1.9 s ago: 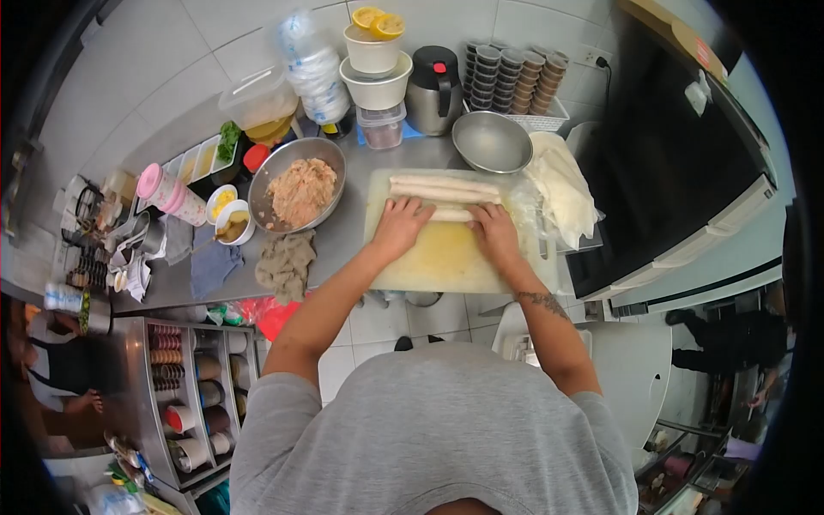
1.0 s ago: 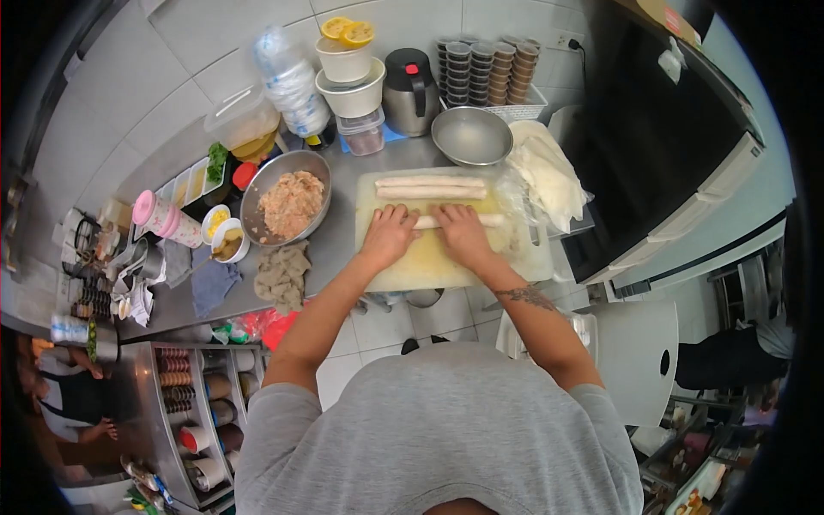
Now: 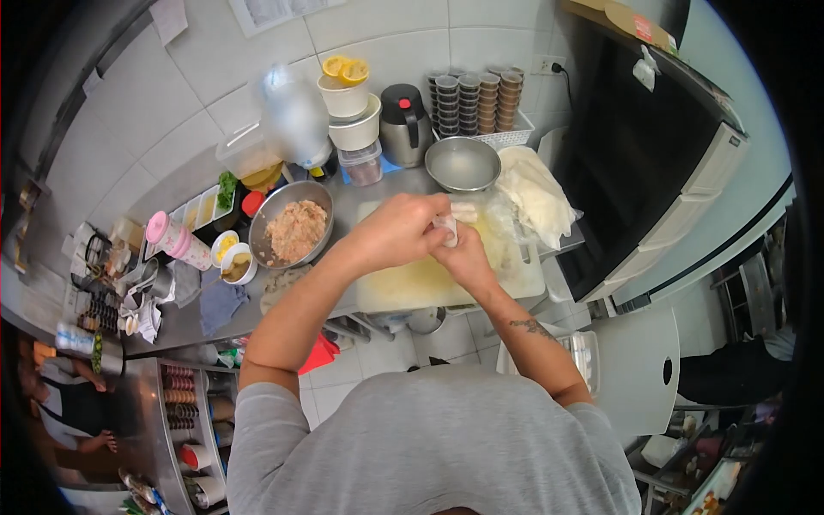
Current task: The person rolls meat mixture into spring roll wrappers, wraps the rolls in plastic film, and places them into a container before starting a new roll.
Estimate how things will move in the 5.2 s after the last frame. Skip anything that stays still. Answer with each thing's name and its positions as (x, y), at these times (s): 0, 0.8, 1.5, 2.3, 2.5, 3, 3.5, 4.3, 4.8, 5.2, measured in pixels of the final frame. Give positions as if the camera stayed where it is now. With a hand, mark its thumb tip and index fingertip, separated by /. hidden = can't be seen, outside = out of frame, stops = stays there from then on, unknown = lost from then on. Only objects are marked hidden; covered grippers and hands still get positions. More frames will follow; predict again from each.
long white spring roll: (444, 236) (445, 231) (469, 223) (442, 224) (443, 232) (450, 253) (456, 252) (456, 237) (434, 228) (419, 244)
left hand: (443, 231)/(439, 220) (426, 212)/(439, 195) (453, 168)/(463, 169) (395, 194)/(420, 173) (407, 210)/(439, 190) (440, 219)/(469, 197) (444, 215)/(485, 170) (435, 217)/(474, 167) (424, 223)/(412, 168) (408, 269)/(401, 256)
right hand: (422, 236)/(422, 229) (420, 195)/(421, 204) (455, 173)/(465, 188) (419, 185)/(423, 195) (424, 193)/(427, 203) (420, 234)/(424, 239) (425, 226)/(428, 232) (435, 197)/(432, 206) (421, 180)/(430, 198) (463, 205)/(458, 192)

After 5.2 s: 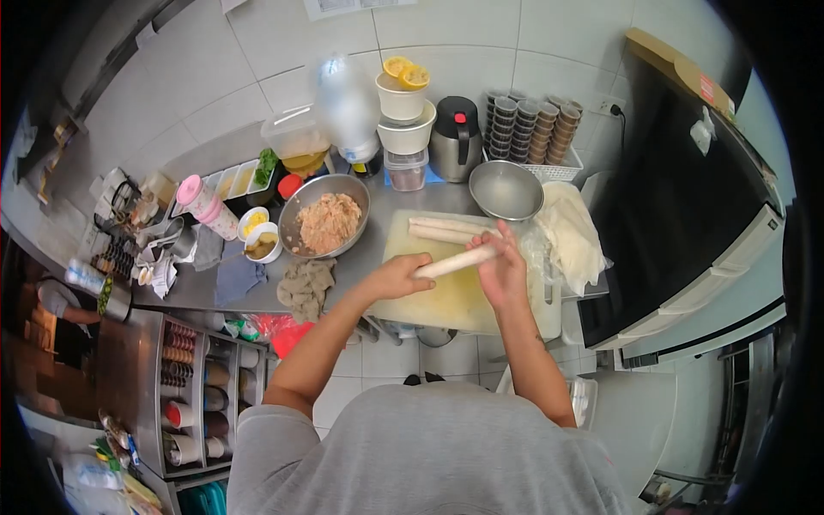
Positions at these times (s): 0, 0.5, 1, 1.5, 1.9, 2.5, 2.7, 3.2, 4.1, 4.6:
long white spring roll: (448, 265) (440, 271) (444, 269) (438, 251) (467, 260) (473, 273) (476, 276) (474, 280) (471, 285) (505, 273)
left hand: (431, 287)/(428, 272) (440, 282)/(448, 263) (426, 276)/(427, 255) (425, 253)/(428, 234) (460, 258)/(466, 243) (467, 263)/(478, 255) (474, 267)/(478, 261) (471, 269)/(475, 263) (440, 268)/(472, 253) (491, 230)/(513, 224)
right hand: (500, 235)/(498, 221) (480, 297)/(479, 274) (476, 285)/(482, 257) (444, 273)/(450, 263) (441, 257)/(445, 242) (440, 268)/(444, 258) (444, 275)/(446, 267) (441, 277)/(444, 275) (453, 251)/(459, 267) (483, 243)/(494, 249)

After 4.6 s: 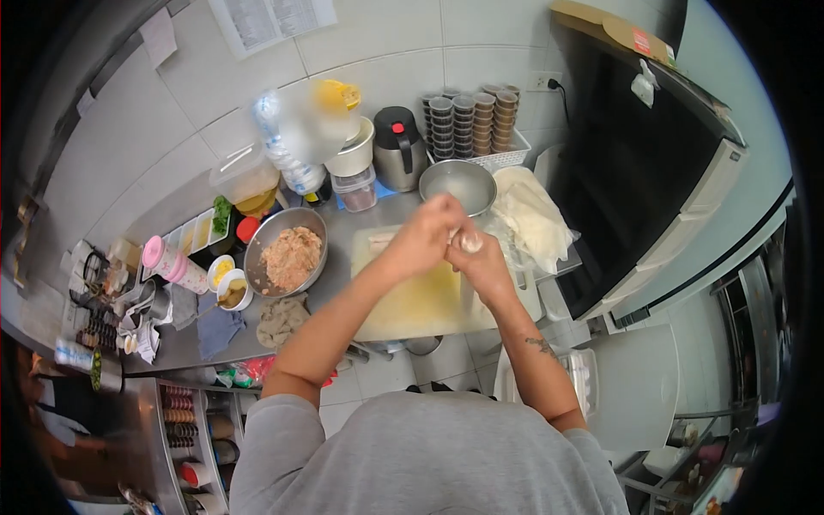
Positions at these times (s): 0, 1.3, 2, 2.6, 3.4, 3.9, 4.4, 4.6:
long white spring roll: (469, 273) (459, 277) (453, 285) (449, 285) (457, 287) (475, 283) (494, 276) (481, 274)
left hand: (446, 234)/(466, 224) (440, 257)/(457, 242) (451, 250)/(444, 239) (449, 245)/(448, 235) (445, 265)/(460, 245) (446, 228)/(456, 219) (446, 197)/(460, 191) (450, 241)/(478, 233)
right hand: (440, 248)/(453, 252) (433, 242)/(432, 249) (421, 261)/(429, 267) (424, 250)/(427, 252) (438, 242)/(436, 250) (445, 247)/(463, 269) (469, 238)/(482, 259) (459, 235)/(466, 250)

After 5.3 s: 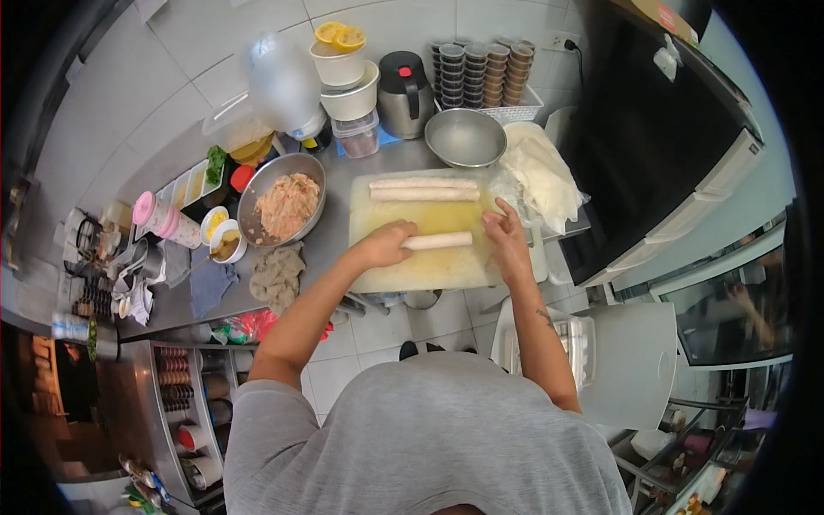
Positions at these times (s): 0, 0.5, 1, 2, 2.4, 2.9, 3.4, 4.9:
long white spring roll: (422, 242) (415, 239) (414, 241) (417, 242) (422, 233) (427, 245) (417, 246) (412, 185)
left hand: (411, 254)/(417, 238) (440, 244)/(440, 226) (439, 244)/(438, 222) (384, 255)/(382, 241) (388, 247)/(388, 231) (445, 262)/(448, 234) (385, 264)/(385, 234) (363, 195)/(359, 173)
right hand: (487, 217)/(495, 200) (488, 362)/(425, 279) (360, 394)/(310, 355) (457, 249)/(447, 229) (465, 241)/(450, 223) (470, 253)/(462, 234) (446, 262)/(436, 236) (447, 192)/(442, 168)

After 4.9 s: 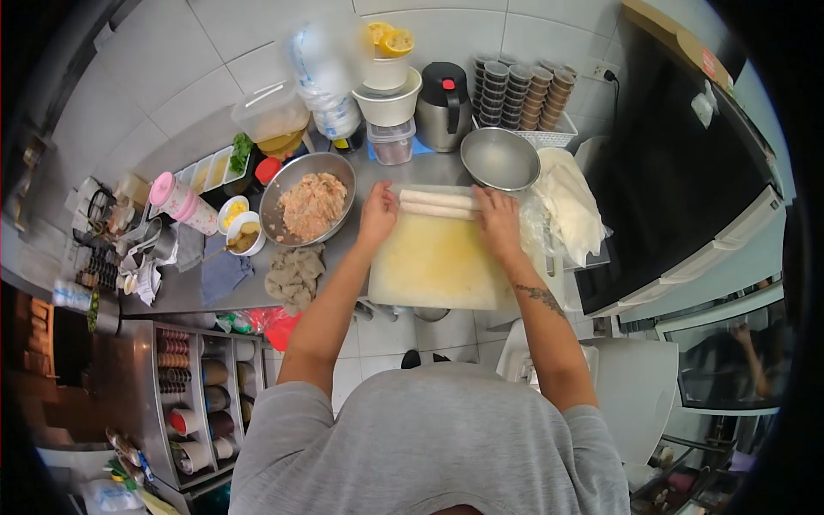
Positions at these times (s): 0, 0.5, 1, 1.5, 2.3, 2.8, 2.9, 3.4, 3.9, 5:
clear plastic film sheet: hidden hidden hidden hidden hidden hidden hidden hidden (428, 327) (469, 299)
left hand: (392, 204)/(390, 181) (391, 210)/(395, 192) (312, 290)/(304, 283) (310, 281)/(307, 267) (313, 285)/(308, 269) (312, 287)/(308, 272) (316, 294)/(310, 276) (386, 320)/(395, 310) (377, 329)/(389, 322) (457, 268)/(454, 264)
right hand: (477, 213)/(475, 188) (461, 216)/(450, 192) (473, 216)/(457, 194) (450, 329)/(441, 325) (397, 290)/(401, 275) (401, 284)/(405, 274) (406, 282)/(410, 272) (409, 302)/(409, 293) (479, 308)/(483, 296) (520, 298)/(526, 259)

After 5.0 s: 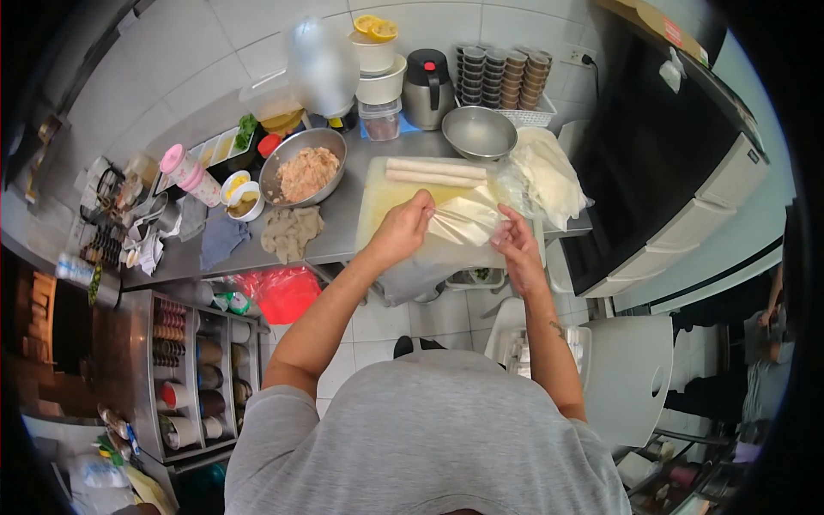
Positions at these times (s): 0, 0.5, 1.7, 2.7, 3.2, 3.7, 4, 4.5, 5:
long white spring roll: (436, 167) (436, 167) (436, 167) (436, 167) (442, 170) (422, 162) (386, 129) (381, 97) (438, 208)
clear plastic film sheet: (444, 242) (431, 228) (446, 237) (442, 171) (447, 181) stops
left hand: (431, 210)/(428, 208) (415, 173)/(413, 166) (418, 175)/(420, 164) (428, 99)/(433, 87) (396, 173)/(405, 160) (386, 163)/(389, 153) (359, 112)/(363, 102) (364, 73)/(367, 64) (399, 213)/(401, 200)
right hand: (494, 243)/(499, 208) (455, 253)/(452, 248) (501, 201)/(501, 193) (442, 220)/(434, 205) (452, 223)/(444, 209) (451, 226)/(444, 212) (458, 215)/(451, 204) (441, 202)/(448, 169) (479, 222)/(471, 204)

